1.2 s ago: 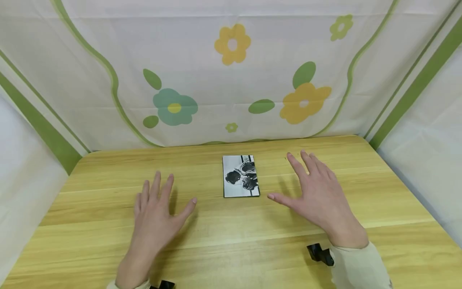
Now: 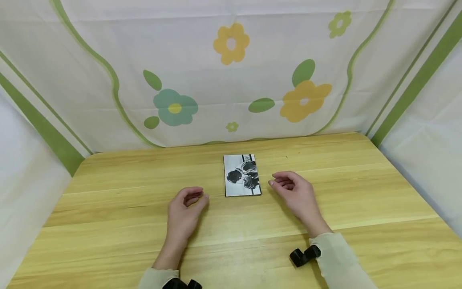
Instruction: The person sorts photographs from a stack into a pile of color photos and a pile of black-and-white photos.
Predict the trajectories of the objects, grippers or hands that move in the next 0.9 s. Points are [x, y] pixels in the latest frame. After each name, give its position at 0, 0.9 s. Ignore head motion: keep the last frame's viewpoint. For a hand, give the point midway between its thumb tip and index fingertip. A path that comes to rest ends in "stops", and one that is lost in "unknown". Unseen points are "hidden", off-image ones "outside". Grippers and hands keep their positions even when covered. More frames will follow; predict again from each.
left hand: [204, 194] [226, 189]
right hand: [272, 181] [254, 183]

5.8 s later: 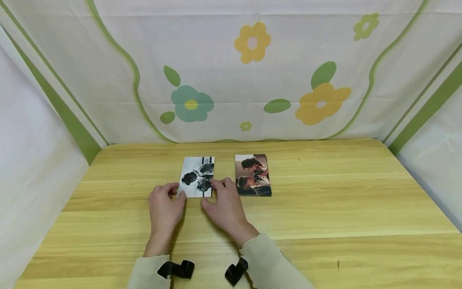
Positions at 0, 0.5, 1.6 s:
left hand: [179, 191] [178, 190] [210, 185]
right hand: [206, 191] [205, 191] [257, 178]

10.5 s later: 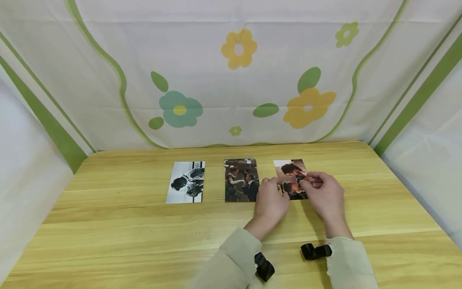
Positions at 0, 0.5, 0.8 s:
left hand: [283, 188] [241, 190] [220, 192]
right hand: [305, 178] [273, 177] [267, 180]

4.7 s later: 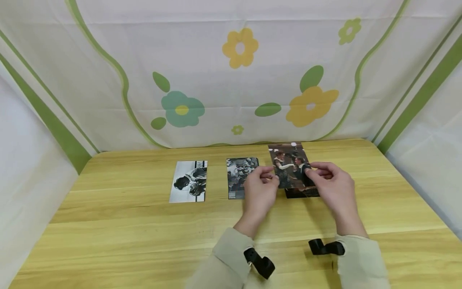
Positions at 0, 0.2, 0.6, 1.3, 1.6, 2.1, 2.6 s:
dark brown color photo of a dancing couple: [291, 165] [296, 165] [299, 170] [297, 177] stops
left hand: [276, 174] [283, 173] [287, 179] [287, 187] [287, 187] [288, 184] [238, 189]
right hand: [308, 166] [314, 168] [318, 174] [316, 182] [316, 182] [314, 179] [273, 175]

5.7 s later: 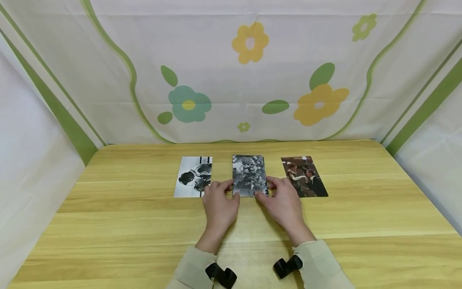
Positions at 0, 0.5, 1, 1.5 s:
black-and-white photo of a crowd: [250, 176] [250, 175] [249, 173] [248, 164]
left hand: [235, 189] [235, 188] [233, 185] [231, 177]
right hand: [263, 186] [262, 186] [262, 184] [261, 175]

